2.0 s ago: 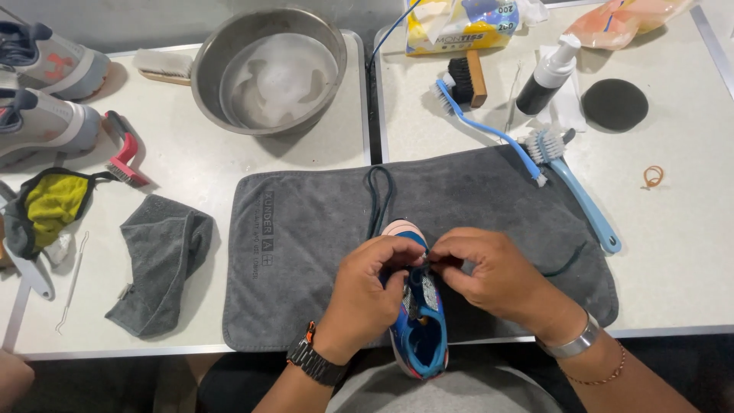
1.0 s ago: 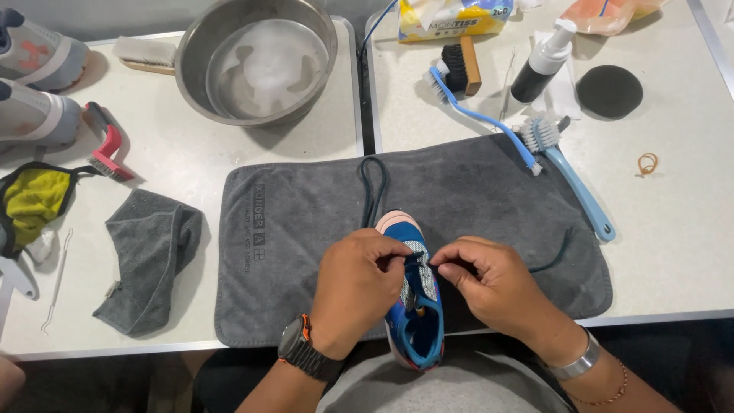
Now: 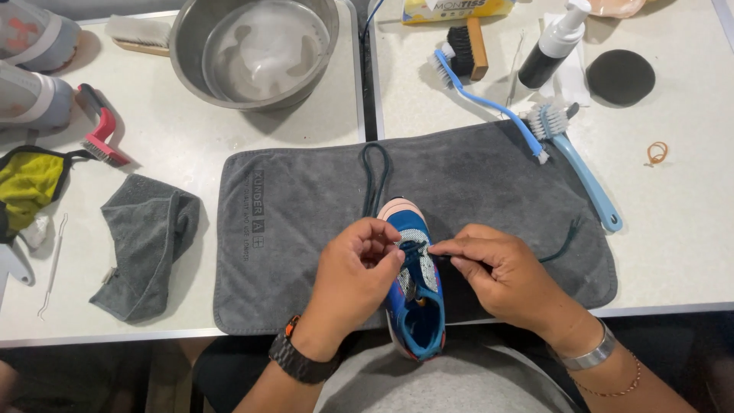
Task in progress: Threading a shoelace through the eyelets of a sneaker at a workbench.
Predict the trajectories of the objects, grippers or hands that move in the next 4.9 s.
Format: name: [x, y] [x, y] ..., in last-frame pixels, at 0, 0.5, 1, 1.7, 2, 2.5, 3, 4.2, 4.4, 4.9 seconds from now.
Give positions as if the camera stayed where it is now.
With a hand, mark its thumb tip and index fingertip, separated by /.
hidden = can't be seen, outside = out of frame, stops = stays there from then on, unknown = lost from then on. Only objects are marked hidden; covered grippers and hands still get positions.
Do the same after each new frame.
dark teal shoelace: [413, 250] [412, 249] [420, 246] [414, 245] [404, 240] [417, 239] [412, 240] [398, 252] stops
left hand: [399, 255]/[400, 240] [392, 250]/[405, 237] [402, 271]/[401, 271] [333, 235]/[339, 209] [327, 188]/[323, 158] [410, 239]/[416, 225] [407, 245]/[406, 195] [411, 308]/[397, 263] [403, 309]/[402, 253] [404, 315]/[403, 260]
right hand: [455, 256]/[431, 250] [456, 249]/[437, 245] [468, 252]/[436, 248] [454, 259]/[443, 242] [462, 221]/[461, 204] [430, 250]/[425, 246] [428, 243]/[415, 248] [422, 254]/[418, 262] [421, 253]/[416, 255] [422, 256]/[412, 257]

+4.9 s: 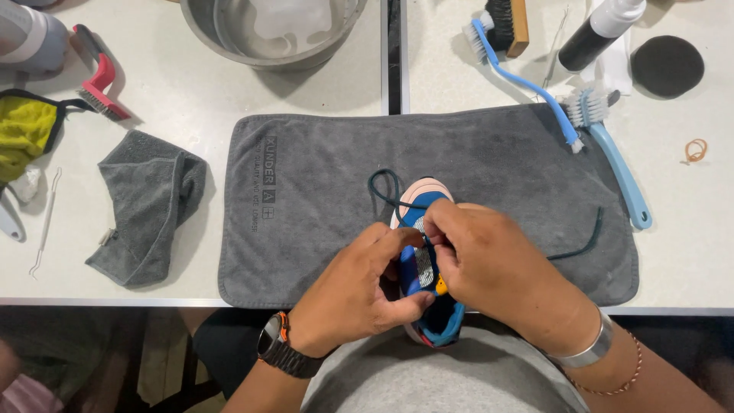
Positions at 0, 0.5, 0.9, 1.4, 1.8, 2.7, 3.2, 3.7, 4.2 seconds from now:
dark teal shoelace: [422, 237] [416, 236] [412, 237] [417, 240] [426, 236] [441, 239] [434, 243] [437, 241] [437, 230]
left hand: [426, 303]/[428, 244] [413, 266]/[416, 239] [416, 266]/[412, 241] [403, 248]/[412, 247] [347, 249]/[360, 260] [422, 264]/[416, 234] [384, 262]/[381, 276] [375, 265]/[375, 278] [422, 235]/[413, 251]
right hand: [447, 242]/[438, 242] [438, 240]/[449, 233] [432, 240]/[448, 238] [444, 245]/[431, 250] [449, 262]/[444, 223] [468, 244]/[467, 243] [482, 247]/[465, 246] [485, 247]/[472, 250] [451, 242]/[438, 243]

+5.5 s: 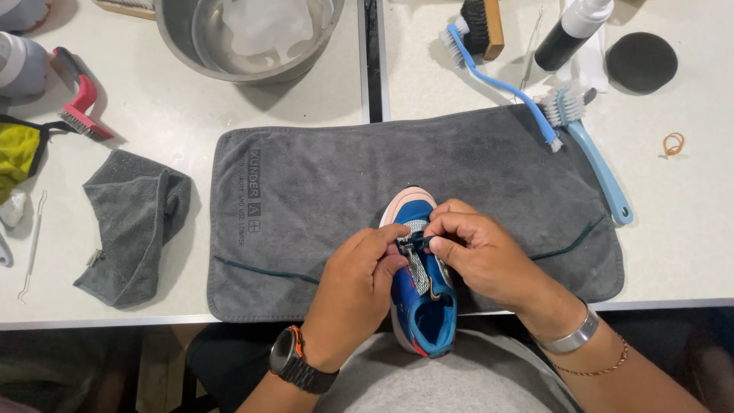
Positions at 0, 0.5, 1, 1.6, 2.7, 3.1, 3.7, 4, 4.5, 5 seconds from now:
small blue sneaker with pink toe: [420, 273] [418, 273] [419, 270] [417, 270] [413, 265] [409, 261] [409, 265] [405, 265] [404, 272] [408, 274]
left hand: [398, 257]/[409, 231] [390, 273]/[401, 250] [396, 265]/[421, 237] [407, 285]/[413, 238] [415, 286]/[391, 226] [379, 309]/[365, 244] [93, 296]/[109, 275] [100, 270]/[96, 251] [246, 246]/[229, 219] [369, 261]/[384, 252]
right hand: [430, 242]/[429, 253] [421, 243]/[427, 260] [424, 237]/[435, 258] [426, 235]/[433, 262] [464, 267]/[444, 243] [505, 298]/[491, 274] [701, 256]/[686, 264] [730, 221]/[716, 224] [659, 214]/[664, 198] [475, 224]/[466, 220]

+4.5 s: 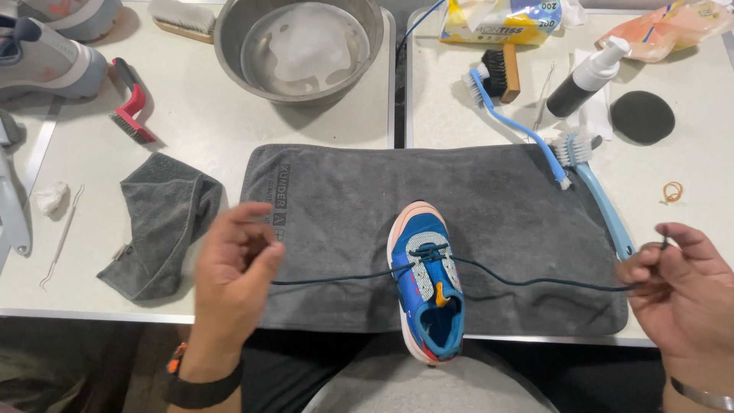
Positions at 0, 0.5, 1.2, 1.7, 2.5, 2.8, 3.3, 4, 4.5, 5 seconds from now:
small blue sneaker with pink toe: [425, 283] [431, 285] [440, 277] [428, 279] [427, 275] [424, 279] [428, 284] [425, 286] [422, 286] [420, 289]
dark teal shoelace: [428, 255] [429, 255] [435, 249] [435, 250] [426, 250] [428, 255] [441, 260] [445, 276] [439, 270] [426, 265]
left hand: [281, 247]/[270, 220] [395, 270]/[409, 263] [412, 200]/[425, 194] [399, 229]/[398, 213] [355, 262]/[365, 260] [352, 267]/[361, 257] [426, 266]/[429, 273] [416, 280]/[432, 286] [417, 278]/[426, 278] [417, 275]/[414, 265]
right hand: [661, 251]/[665, 236] [492, 245]/[484, 241] [442, 223]/[459, 188] [458, 269]/[454, 253] [460, 267]/[441, 259] [458, 267]/[446, 257] [453, 265]/[454, 270] [446, 266]/[448, 278] [445, 283]/[441, 279] [434, 288]/[435, 281]

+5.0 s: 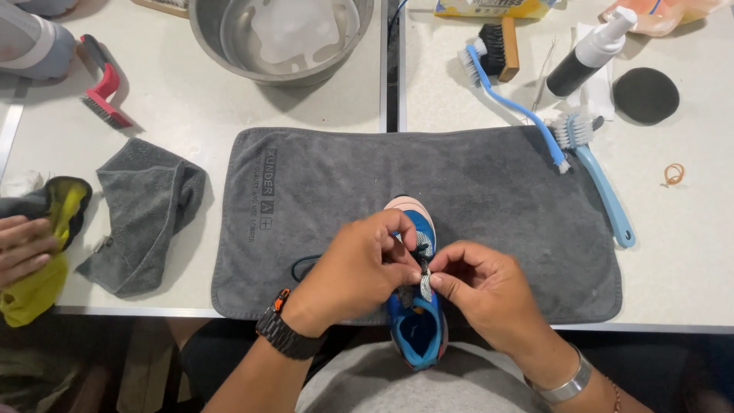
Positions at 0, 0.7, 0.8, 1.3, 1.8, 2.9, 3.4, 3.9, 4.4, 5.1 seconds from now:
left hand: [412, 268]/[409, 258] [402, 272]/[411, 269] [401, 271]/[412, 271] [398, 275]/[405, 274] [397, 281]/[406, 270] [407, 273]/[418, 257] [410, 294]/[409, 240] [407, 292]/[402, 267] [426, 271]/[429, 268] [397, 271]/[402, 277]
right hand: [429, 280]/[430, 272] [425, 281]/[427, 273] [426, 283]/[427, 274] [417, 294]/[419, 277] [418, 294]/[420, 273] [419, 288]/[420, 276] [451, 269]/[450, 278] [621, 277]/[623, 279] [596, 286]/[583, 272] [446, 307]/[435, 259]

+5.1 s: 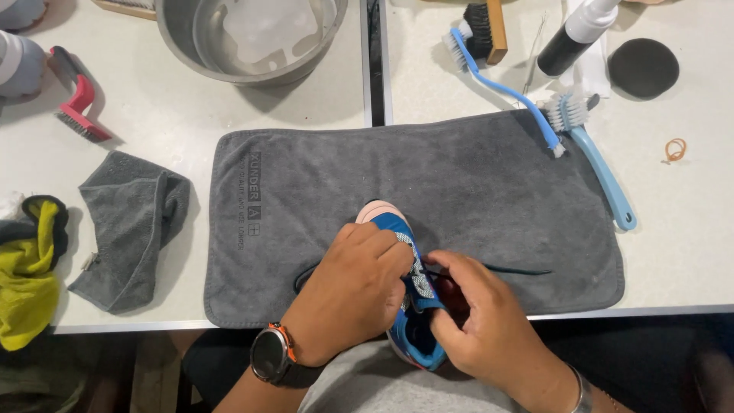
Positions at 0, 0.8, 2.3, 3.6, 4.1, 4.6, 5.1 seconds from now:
small blue sneaker with pink toe: [403, 286] [410, 275] stops
dark teal shoelace: [411, 262] [413, 246] stops
left hand: [387, 274]/[392, 282] [396, 253]/[399, 256] [407, 251]/[405, 238] [400, 256]/[402, 245] [405, 251]/[413, 256] [352, 304]/[350, 275] [276, 308]/[298, 276]
right hand: [440, 309]/[427, 258] [435, 308]/[436, 247] [439, 244]/[459, 279] [443, 247]/[435, 258] [463, 260]/[452, 253] [569, 257]/[547, 234] [478, 275]/[469, 254]

